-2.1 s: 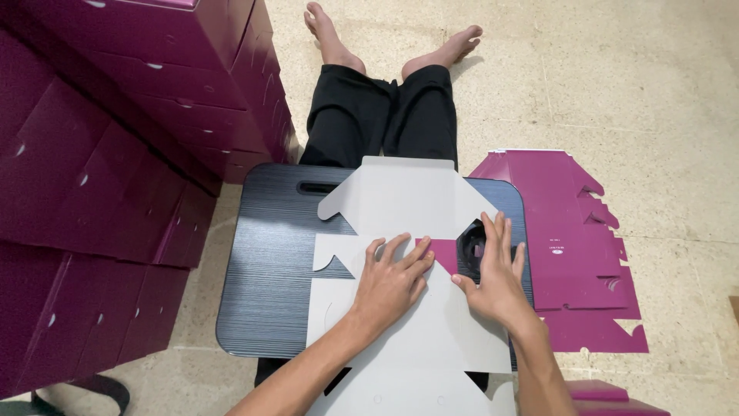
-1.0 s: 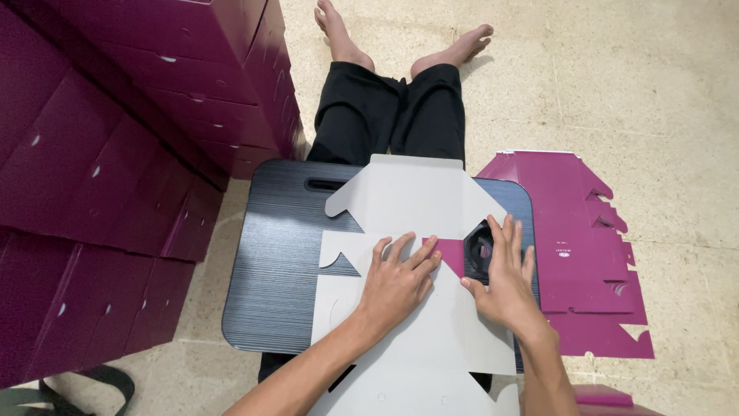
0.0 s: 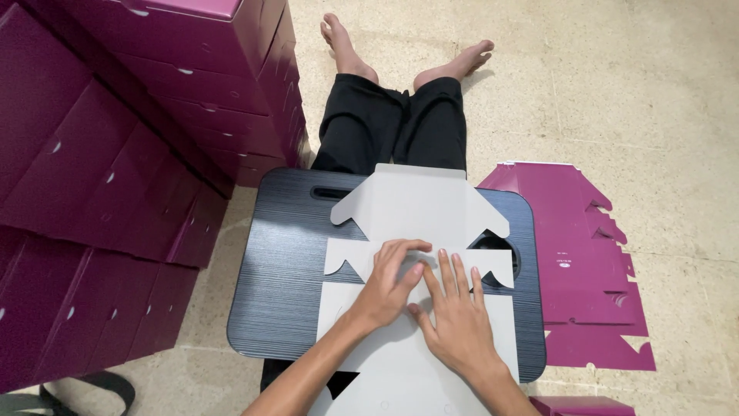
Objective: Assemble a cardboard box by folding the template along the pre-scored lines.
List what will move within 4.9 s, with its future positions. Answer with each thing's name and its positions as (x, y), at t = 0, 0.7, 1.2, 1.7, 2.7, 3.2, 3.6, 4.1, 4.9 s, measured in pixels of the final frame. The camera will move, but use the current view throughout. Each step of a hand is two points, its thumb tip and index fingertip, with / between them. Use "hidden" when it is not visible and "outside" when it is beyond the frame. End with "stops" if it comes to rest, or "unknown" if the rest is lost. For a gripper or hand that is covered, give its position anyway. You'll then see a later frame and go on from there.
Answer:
left hand: (418, 264)/(429, 249) (327, 275)/(311, 249) (387, 284)/(392, 258) (381, 282)/(387, 252) (373, 286)/(364, 260) (379, 267)/(358, 257) (377, 251)/(356, 250) (376, 287)/(354, 258) (373, 273)/(352, 254)
right hand: (412, 306)/(422, 262) (412, 305)/(424, 261) (415, 302)/(421, 262) (400, 269)/(402, 229) (392, 268)/(393, 237) (393, 266)/(392, 237) stops

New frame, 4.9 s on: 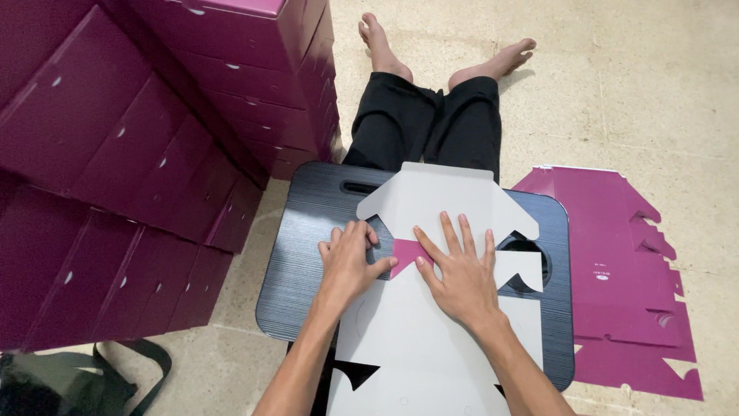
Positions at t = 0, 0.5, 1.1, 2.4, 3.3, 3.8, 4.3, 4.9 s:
white and magenta cardboard box template: (443, 291) (442, 291) (442, 290) (438, 279) (453, 266) (431, 259) (452, 262) (450, 260)
left hand: (393, 268)/(374, 247) (391, 280)/(375, 248) (399, 252)/(375, 247) (424, 305)/(435, 284) (430, 303)/(407, 253) (460, 340)/(455, 293) (485, 342)/(484, 296) (461, 324)/(468, 290)
right hand: (415, 258)/(414, 231) (415, 258)/(412, 231) (416, 259)/(412, 232) (519, 348)/(543, 341) (523, 352)/(548, 325) (488, 352)/(515, 320) (504, 344)/(530, 310) (455, 356)/(462, 314)

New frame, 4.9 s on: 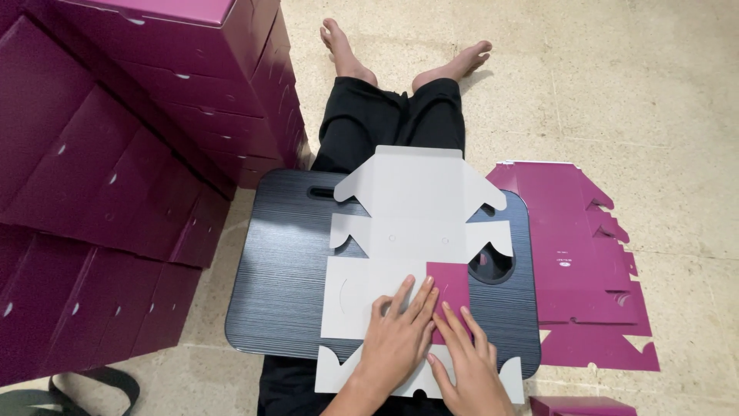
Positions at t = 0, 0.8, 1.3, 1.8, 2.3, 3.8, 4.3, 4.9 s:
left hand: (431, 324)/(436, 290) (439, 339)/(432, 287) (438, 340)/(433, 287) (437, 340)/(432, 288) (435, 337)/(435, 289) (436, 336)/(434, 288) stops
right hand: (428, 356)/(433, 314) (458, 338)/(506, 278) (457, 328)/(505, 273) (459, 289)/(516, 244) (458, 269)/(522, 227) (459, 277)/(502, 229) (455, 323)/(507, 276) (461, 288)/(504, 236)

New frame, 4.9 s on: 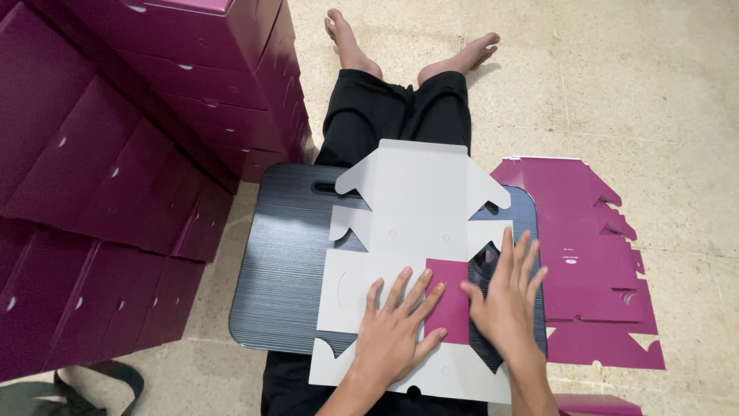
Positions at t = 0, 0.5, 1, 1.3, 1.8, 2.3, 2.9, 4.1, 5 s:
left hand: (446, 331)/(443, 283) (440, 322)/(434, 275) (411, 305)/(432, 294) (416, 319)/(417, 298) (337, 320)/(308, 291) (386, 318)/(400, 296) (394, 323)/(395, 303) (379, 304)/(350, 290) (380, 252)/(354, 279)
right hand: (466, 283)/(510, 231) (475, 354)/(476, 323) (415, 343)/(425, 300) (416, 341)/(425, 297) (412, 337)/(425, 293) (428, 322)/(422, 289) (397, 319)/(399, 273) stops

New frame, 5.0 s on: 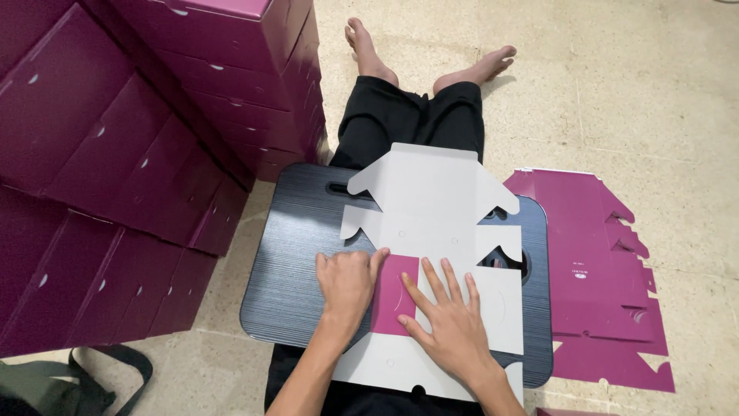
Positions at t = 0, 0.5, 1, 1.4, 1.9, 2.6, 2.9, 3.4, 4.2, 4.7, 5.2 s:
left hand: (388, 251)/(361, 276) (391, 295)/(355, 297) (386, 323)/(354, 308) (386, 290)/(364, 291) (376, 246)/(373, 255) (380, 332)/(356, 305) (385, 330)/(359, 301) (416, 347)/(412, 341) (391, 381)/(401, 335) (392, 326)/(392, 292) (379, 318)/(379, 281)
right hand: (399, 318)/(402, 274) (399, 316)/(404, 270) (398, 317)/(402, 271) (400, 316)/(402, 272) (401, 317)/(401, 275) (401, 315)/(403, 272) (409, 307)/(428, 261) (457, 300)/(481, 260) (438, 316)/(430, 290) (437, 325)/(441, 300) (440, 318)/(439, 297)

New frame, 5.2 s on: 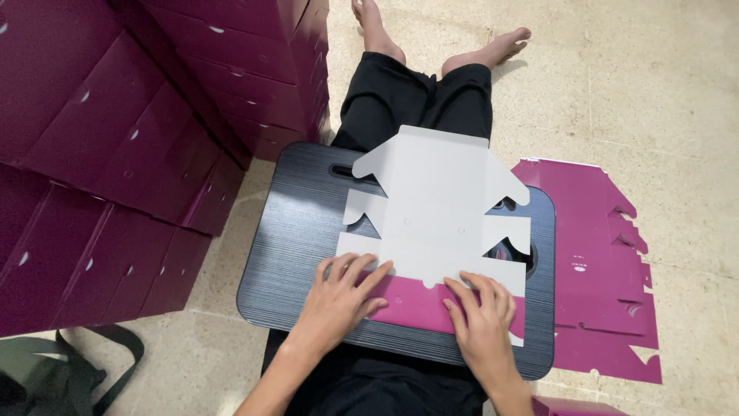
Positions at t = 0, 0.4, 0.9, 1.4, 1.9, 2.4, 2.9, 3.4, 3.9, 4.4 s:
left hand: (386, 303)/(387, 265) (366, 309)/(393, 289) (380, 305)/(395, 285) (382, 306)/(399, 292) (372, 303)/(403, 292) (388, 311)/(398, 286) (383, 317)/(400, 291) stops
right hand: (447, 304)/(447, 283) (388, 319)/(426, 267) (373, 313)/(422, 258) (388, 313)/(431, 262) (451, 316)/(507, 272) (470, 317)/(536, 275) (388, 313)/(417, 235) (390, 318)/(415, 250) (442, 318)/(486, 255) (475, 318)/(521, 263)

